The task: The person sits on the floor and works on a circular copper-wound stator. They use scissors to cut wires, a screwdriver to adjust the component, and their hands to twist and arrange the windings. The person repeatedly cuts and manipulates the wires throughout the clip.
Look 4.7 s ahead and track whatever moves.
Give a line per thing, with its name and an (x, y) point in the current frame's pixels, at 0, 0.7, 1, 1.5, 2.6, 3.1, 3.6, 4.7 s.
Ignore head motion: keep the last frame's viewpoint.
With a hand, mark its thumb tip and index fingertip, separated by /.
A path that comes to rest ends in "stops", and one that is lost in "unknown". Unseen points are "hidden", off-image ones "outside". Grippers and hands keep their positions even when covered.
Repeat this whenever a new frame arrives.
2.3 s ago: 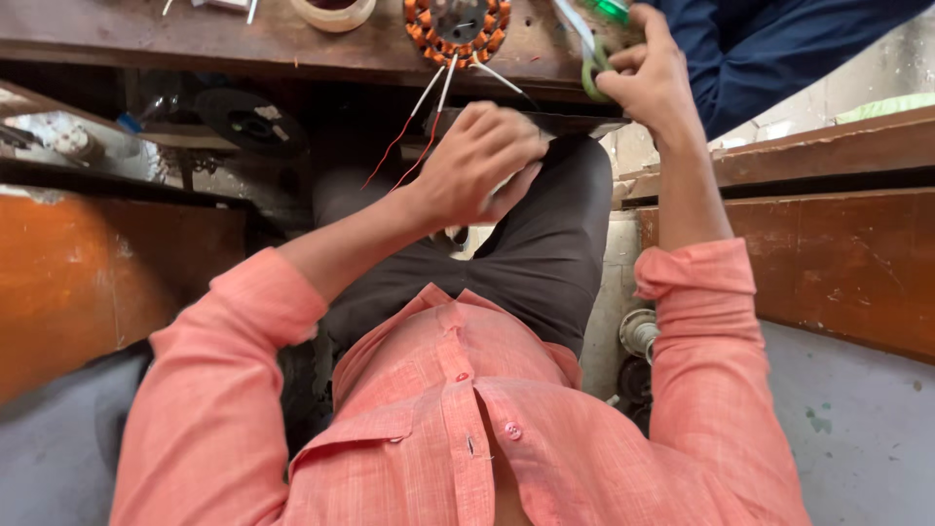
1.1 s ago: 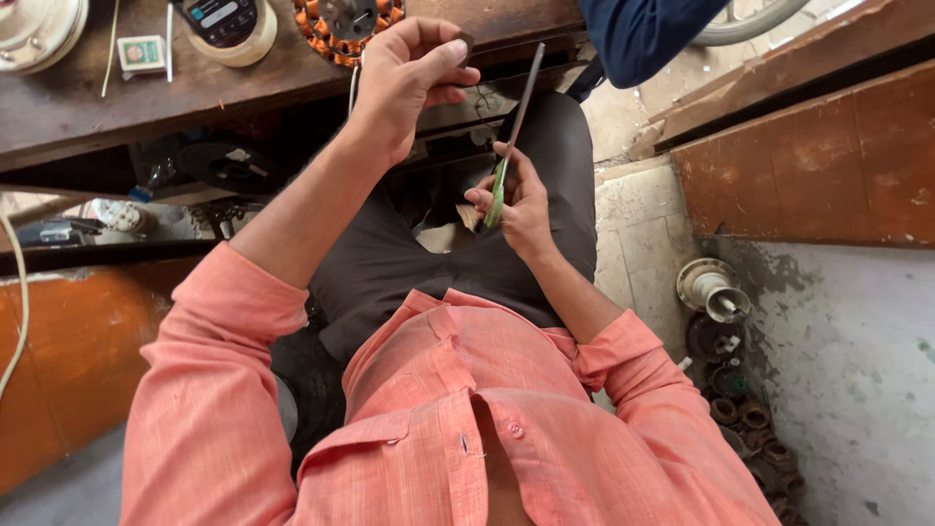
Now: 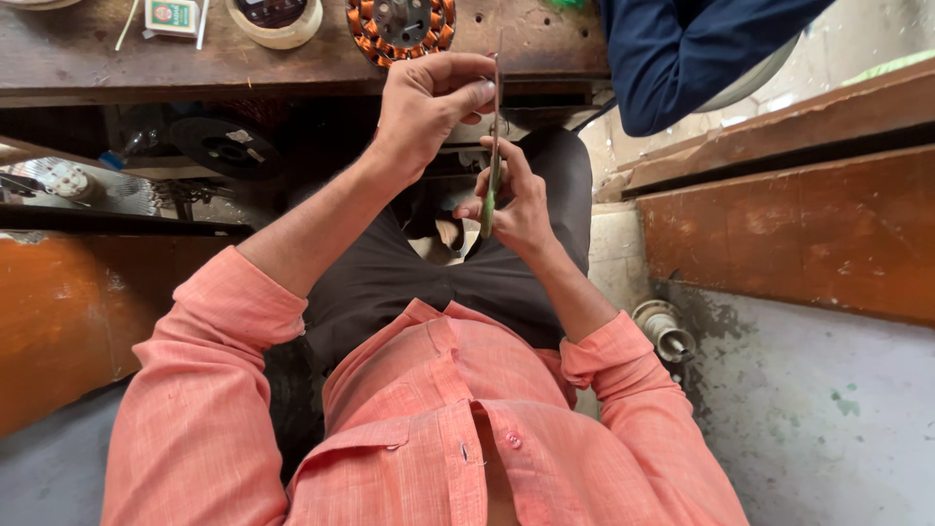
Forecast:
green-handled scissors: (494, 164) (523, 137) (550, 29) (535, 20) stops
left hand: (488, 87)/(494, 66) (467, 96)/(470, 66) (395, 95)/(395, 83) (269, 12)/(269, 7) (281, 30)/(275, 19) (367, 22)/(360, 5) (374, 46)/(369, 37) (411, 56)/(414, 51)
right hand: (452, 212)/(486, 140) (486, 166)/(524, 90) (565, 64)/(561, 16) (383, 76)/(374, 52) (417, 78)/(412, 50) (430, 124)/(430, 93) (419, 100)/(403, 76) (449, 66)/(446, 45)

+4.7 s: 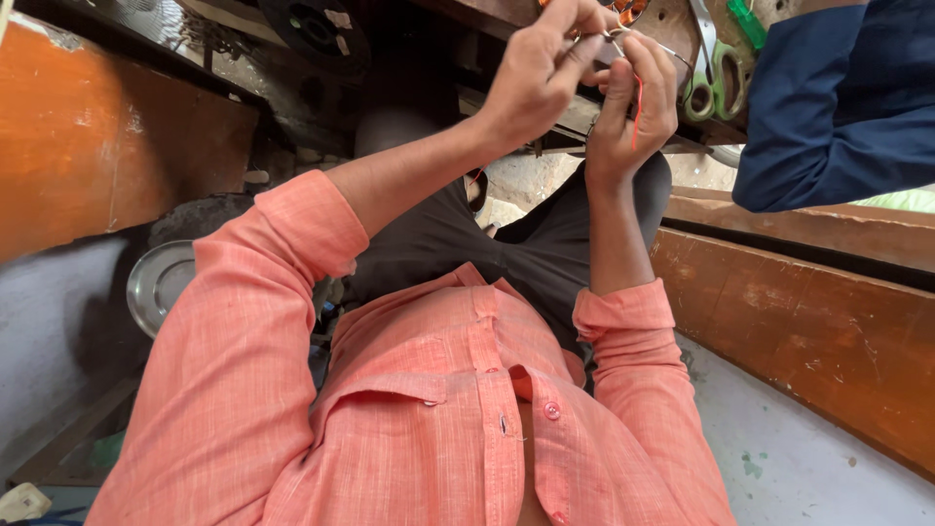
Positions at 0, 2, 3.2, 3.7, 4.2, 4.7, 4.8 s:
copper-wound stator with lead wires: (602, 9) outside outside outside stops
left hand: (592, 36)/(597, 34) outside (582, 39)/(589, 25) (574, 38)/(580, 25) (574, 22)/(584, 16) stops
right hand: (621, 63)/(630, 40) (588, 30)/(590, 16) (595, 40)/(601, 27) (592, 64)/(598, 49) (500, 147)/(510, 141) (476, 173)/(488, 151) (476, 175)/(489, 157)

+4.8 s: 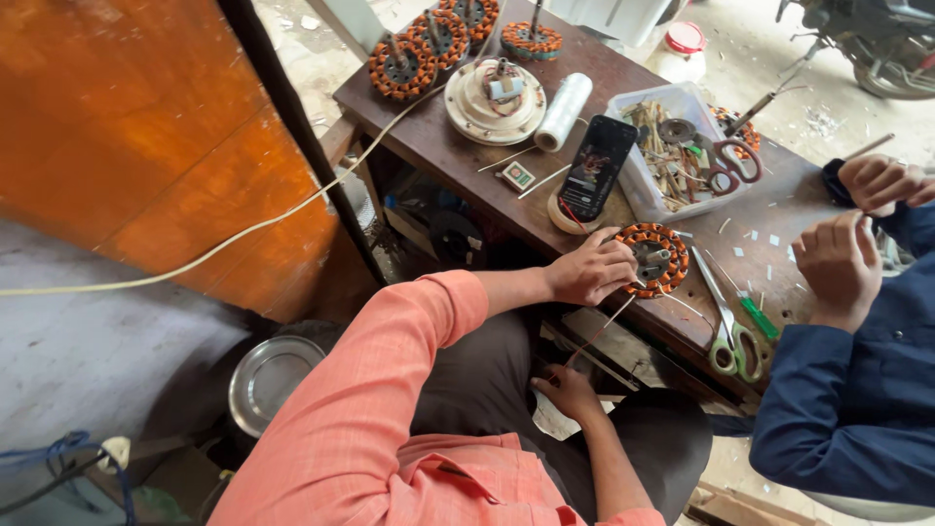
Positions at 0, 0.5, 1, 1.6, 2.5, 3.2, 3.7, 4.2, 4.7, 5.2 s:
right hand: (529, 380)/(543, 371) (513, 388)/(521, 383) (498, 403)/(506, 403) (501, 407)/(506, 407) (519, 418)/(518, 416) (520, 408)/(522, 400) (533, 399)/(529, 388) (536, 385)/(534, 375) (660, 326)/(660, 318) (661, 297)/(670, 287)

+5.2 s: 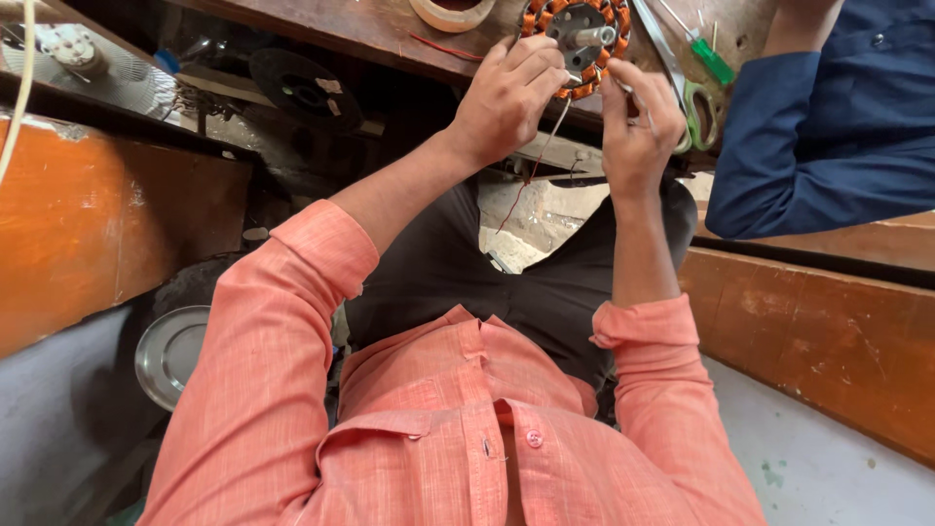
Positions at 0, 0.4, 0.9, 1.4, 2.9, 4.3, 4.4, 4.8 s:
right hand: (604, 81)/(613, 62) (588, 65)/(594, 56) (581, 77)/(576, 61) (592, 91)/(594, 75) (596, 81)/(597, 73) (592, 112)/(579, 73) (584, 108)/(579, 73) (574, 110)/(581, 76)

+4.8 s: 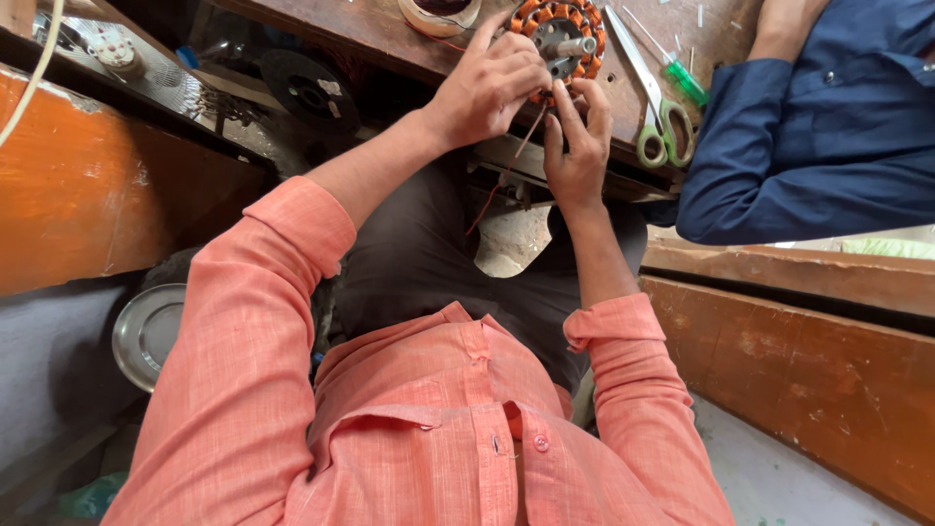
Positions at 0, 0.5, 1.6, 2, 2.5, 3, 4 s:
right hand: (552, 118)/(556, 84) (547, 121)/(556, 84) (535, 109)/(547, 92) (543, 100)/(552, 86) (542, 98)/(554, 86) (548, 99)/(557, 88) (561, 91)/(572, 66)

